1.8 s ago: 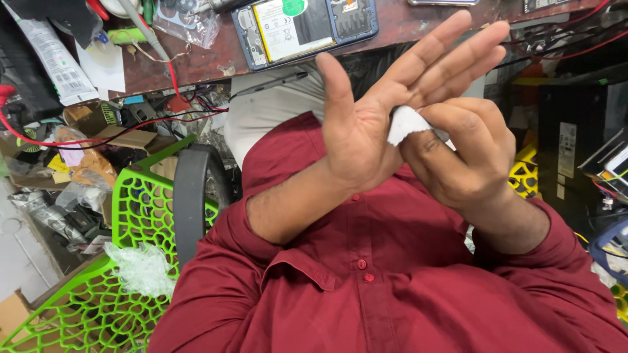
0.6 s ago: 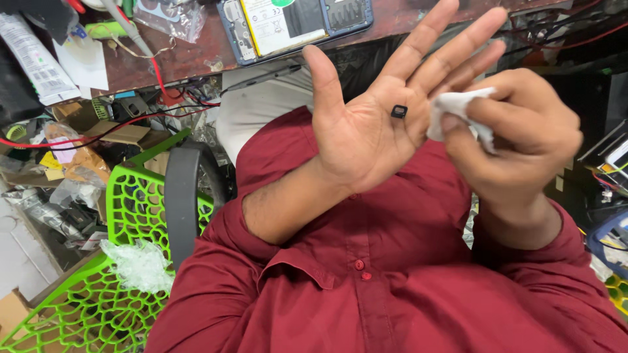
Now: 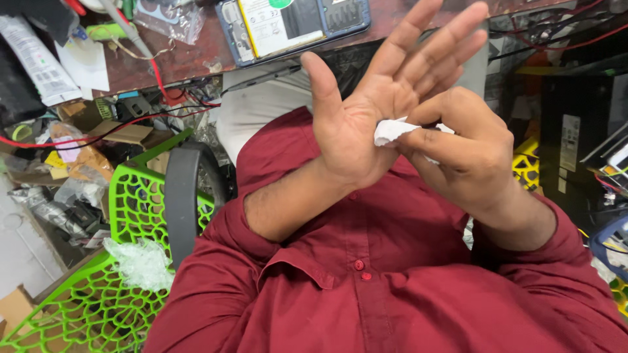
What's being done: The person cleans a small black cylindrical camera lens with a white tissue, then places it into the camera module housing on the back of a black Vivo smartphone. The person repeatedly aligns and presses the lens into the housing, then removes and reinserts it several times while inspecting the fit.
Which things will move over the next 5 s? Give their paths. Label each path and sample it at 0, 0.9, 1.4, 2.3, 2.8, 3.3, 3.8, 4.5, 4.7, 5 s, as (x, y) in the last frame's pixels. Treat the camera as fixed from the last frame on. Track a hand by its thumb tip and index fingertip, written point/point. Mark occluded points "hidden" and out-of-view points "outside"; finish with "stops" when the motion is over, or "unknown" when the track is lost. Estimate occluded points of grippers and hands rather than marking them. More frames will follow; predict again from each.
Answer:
white tissue: (397, 130) (381, 133) (390, 135) (358, 113) (356, 110) (429, 127) (388, 101) (431, 130) (424, 130) (431, 105)
small black lens piece: (388, 115) (383, 116) (363, 113) (348, 99) (353, 102) (359, 104) (366, 107) (426, 105) (424, 98) (411, 90)
left hand: (298, 58)/(430, 4) (264, 66)/(385, 18) (255, 54)/outside (247, 78)/(332, 23) (245, 77)/(323, 12) (245, 64)/(329, 1) (300, 107)/(356, 52) (421, 115)/(414, 93) (419, 112)/(411, 93) (401, 100)/(395, 99)
right hand: (398, 140)/(399, 132) (388, 132)/(387, 131) (385, 139)/(394, 139) (365, 117)/(356, 111) (370, 119)/(353, 110) (423, 110)/(420, 113) (367, 121)/(380, 101) (437, 105)/(436, 102) (435, 102)/(433, 101) (452, 94)/(444, 85)

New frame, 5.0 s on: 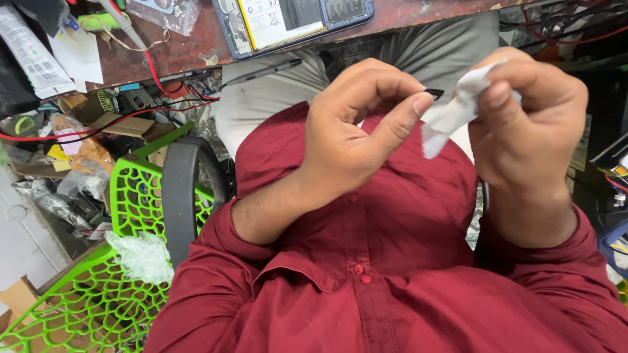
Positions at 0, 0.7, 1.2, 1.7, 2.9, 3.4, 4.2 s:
white tissue: (455, 110) (435, 100) (437, 92) (436, 92) (438, 104) (432, 128) (365, 131)
small black lens piece: (434, 93) hidden hidden (418, 85) (405, 107) (361, 125) (354, 125)
left hand: (422, 104)/(416, 103) (408, 98)/(410, 104) (410, 103)/(407, 102) (399, 89)/(405, 92) (308, 45)/(397, 41) (267, 55)/(392, 12) (242, 62)/outside
right hand: (480, 99)/(471, 89) (419, 102)/(429, 96) (418, 98)/(424, 99) (450, 83)/(452, 61) (410, 110)/(420, 103) (418, 139)/(427, 130) (364, 145)/(359, 130)

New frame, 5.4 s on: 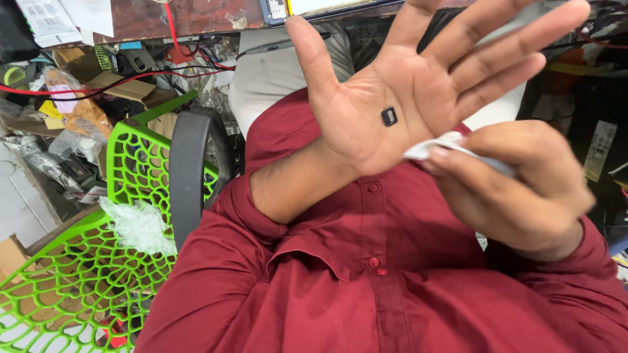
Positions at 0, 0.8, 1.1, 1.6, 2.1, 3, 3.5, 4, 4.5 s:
white tissue: (440, 149) outside hidden hidden hidden hidden hidden hidden hidden
small black lens piece: (390, 117) (381, 92) (382, 80) (466, 111) (495, 141) (494, 144) (479, 126) (466, 108) hidden
left hand: (289, 11)/outside (276, 9)/outside (277, 1)/outside (421, 132)/(447, 6) (497, 160)/(493, 119) (495, 166)/(498, 122) (460, 124)/(475, 103) (457, 111)/(462, 73) (450, 96)/(438, 45)
right hand: (434, 158)/(442, 149) (503, 85)/(495, 73) (423, 82)/(433, 55) (488, 102)/(477, 116) (528, 135)/(497, 152) (503, 137)/(499, 136) (480, 122)/(492, 108) (472, 111)/(488, 73) (462, 93)/(470, 71)

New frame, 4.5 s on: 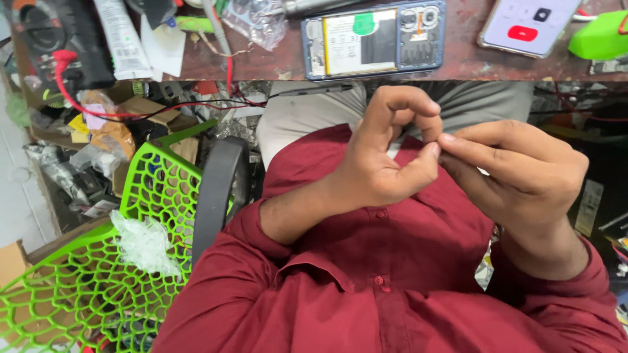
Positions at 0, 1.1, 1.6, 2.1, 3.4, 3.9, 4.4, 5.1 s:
small black lens piece: hidden (487, 101) (504, 99) (498, 97) hidden hidden hidden (390, 68)
dark Vivo phone back cover: hidden hidden hidden outside (404, 137) (401, 145) (410, 91) (388, 101)
left hand: (435, 150)/(425, 113) (441, 31)/(442, 14) unknown
right hand: (444, 148)/(448, 133) (495, 107)/(496, 99) (510, 110)/(514, 97) (505, 110)/(516, 86) (423, 136)/(429, 135) (427, 144)/(429, 134) (445, 93)/(430, 76) (405, 69)/(418, 29)

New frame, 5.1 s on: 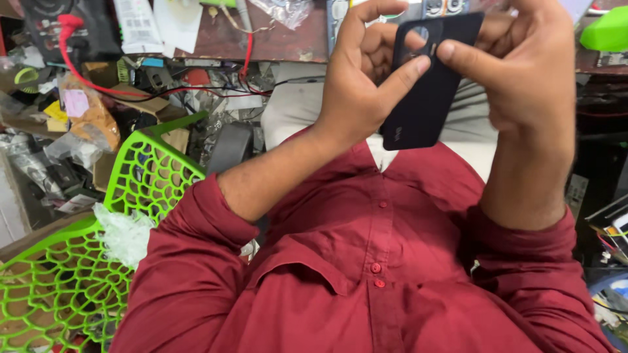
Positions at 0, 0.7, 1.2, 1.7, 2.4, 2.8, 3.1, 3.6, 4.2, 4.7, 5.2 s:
small black lens piece: (433, 49) (414, 58) (417, 62) hidden hidden hidden hidden hidden hidden hidden hidden
dark Vivo phone back cover: (427, 83) (406, 93) (413, 92) (410, 96) (266, 64) (256, 61) (290, 79) (412, 67) (421, 103) (375, 71) (362, 104)
small clear plastic bag: (282, 11) (282, 11) (282, 11) (282, 11) (291, 3) (278, 2) (343, 7) (449, 23) (442, 9) (471, 11) (412, 25)
black camera housing with round holes: hidden hidden hidden hidden hidden outside outside (380, 0) (442, 4) (449, 0) (398, 24)
left hand: (420, 66)/(396, 14) (407, 70)/(391, 17) (410, 67)/(387, 10) (416, 65)/(389, 4) (231, 34)/(180, 13) (209, 26)/(203, 19) (269, 38)/(274, 21) (444, 63)/(426, 26) (434, 41)/(427, 37) (401, 6)/outside (385, 36)/(371, 37)
right hand: (449, 50)/(465, 10) (426, 60)/(448, 4) (427, 64)/(448, 27) (431, 63)/(448, 28) (311, 30)/(311, 15) (304, 23)/(302, 15) outside (451, 13)/outside (454, 46)/(456, 28) (469, 19)/(479, 9) (430, 26)/(415, 15)

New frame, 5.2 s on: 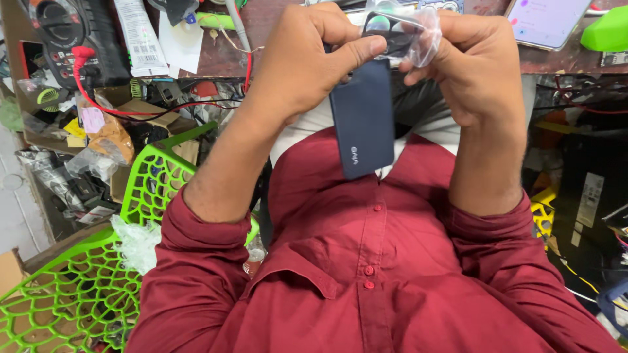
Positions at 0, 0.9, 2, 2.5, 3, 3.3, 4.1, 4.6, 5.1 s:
small black lens piece: hidden hidden hidden hidden (368, 51) (383, 42) hidden hidden hidden
dark Vivo phone back cover: (361, 113) (340, 97) (344, 83) (346, 74) (392, 100) (415, 88) (395, 61) (391, 70) (409, 106)
small clear plastic bag: (407, 34) (369, 28) hidden hidden hidden hidden hidden hidden hidden
black camera housing with round holes: (392, 35) (376, 24) (413, 38) (431, 44) (436, 42) (432, 41) (419, 35) (436, 31) (429, 51)
left hand: (380, 49)/(367, 49) (333, 25)/(319, 45) unknown
right hand: (423, 36)/(409, 26) (410, 19)/(408, 26) (453, 5)/(449, 23) (448, 6)/(438, 33) (465, 5)/(459, 22) (508, 2)/(499, 28) (441, 28)/(446, 14) (465, 26)/(474, 20) (458, 47)/(461, 30)

